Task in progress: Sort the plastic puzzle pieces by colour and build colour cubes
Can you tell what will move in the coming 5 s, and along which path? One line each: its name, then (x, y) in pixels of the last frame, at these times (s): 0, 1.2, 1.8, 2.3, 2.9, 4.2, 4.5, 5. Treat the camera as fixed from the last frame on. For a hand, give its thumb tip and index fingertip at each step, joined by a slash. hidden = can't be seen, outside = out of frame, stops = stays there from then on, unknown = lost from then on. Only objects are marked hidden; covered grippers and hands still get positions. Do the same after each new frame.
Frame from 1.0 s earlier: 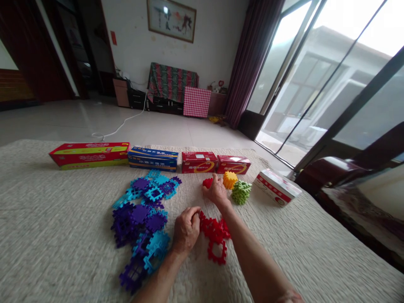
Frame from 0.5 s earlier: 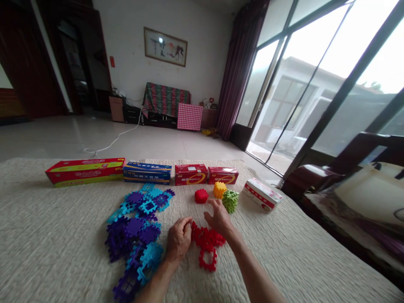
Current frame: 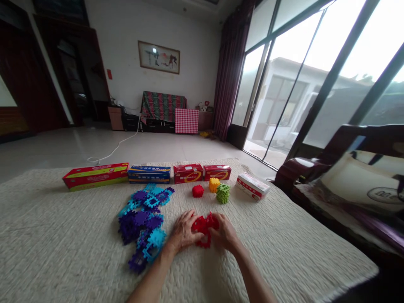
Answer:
red square frame piece: (203, 241) (191, 212) (198, 211) (199, 216) (206, 212) hidden hidden hidden
left hand: (201, 233)/(200, 215) (192, 215)/(192, 212) (195, 216)/(196, 213) (195, 219)/(199, 214) (188, 210)/(191, 208) (185, 209)/(188, 206) (189, 212)/(191, 208) (189, 212)/(191, 209)
right hand: (213, 228)/(210, 218) (216, 217)/(214, 213) (209, 219)/(206, 204) (201, 224)/(197, 210) (208, 218)/(205, 206) (207, 203)/(201, 196) (222, 226)/(210, 213) (220, 229)/(208, 220)

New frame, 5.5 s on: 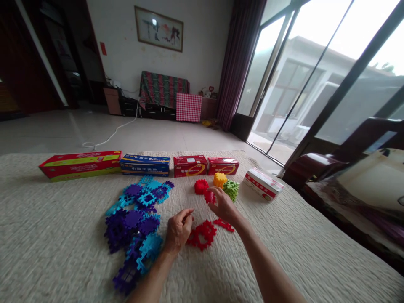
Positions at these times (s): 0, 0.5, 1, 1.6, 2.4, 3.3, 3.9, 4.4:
solid red puzzle piece: (210, 197) (201, 185) (200, 183) hidden hidden hidden hidden hidden
red square piece with heart cutout: (204, 236) (204, 236) (204, 236) (204, 236) (204, 236) (206, 217) (209, 210) (208, 211)
right hand: (212, 204)/(206, 191) (205, 190)/(200, 178) (206, 190)/(203, 179) (221, 228)/(216, 216) (207, 244)/(198, 232) (211, 216)/(209, 205) (212, 209)/(208, 204) (208, 215)/(207, 210)

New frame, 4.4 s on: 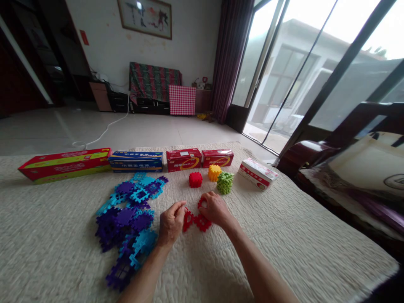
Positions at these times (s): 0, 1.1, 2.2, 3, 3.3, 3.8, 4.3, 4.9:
stack of red puzzle pieces: (196, 180) (196, 180) (192, 181) (206, 192) (221, 201) (234, 203) (234, 202) (243, 202)
red square piece with heart cutout: (203, 204) (194, 176) hidden hidden hidden hidden hidden hidden
left hand: (183, 207)/(186, 203) (183, 197)/(187, 194) stops
right hand: (203, 207)/(202, 202) (197, 184)/(191, 170) (195, 188)/(186, 175) (209, 201)/(199, 183) (223, 210)/(212, 193) (235, 211)/(225, 197) (234, 213)/(223, 192) (220, 219)/(211, 211)

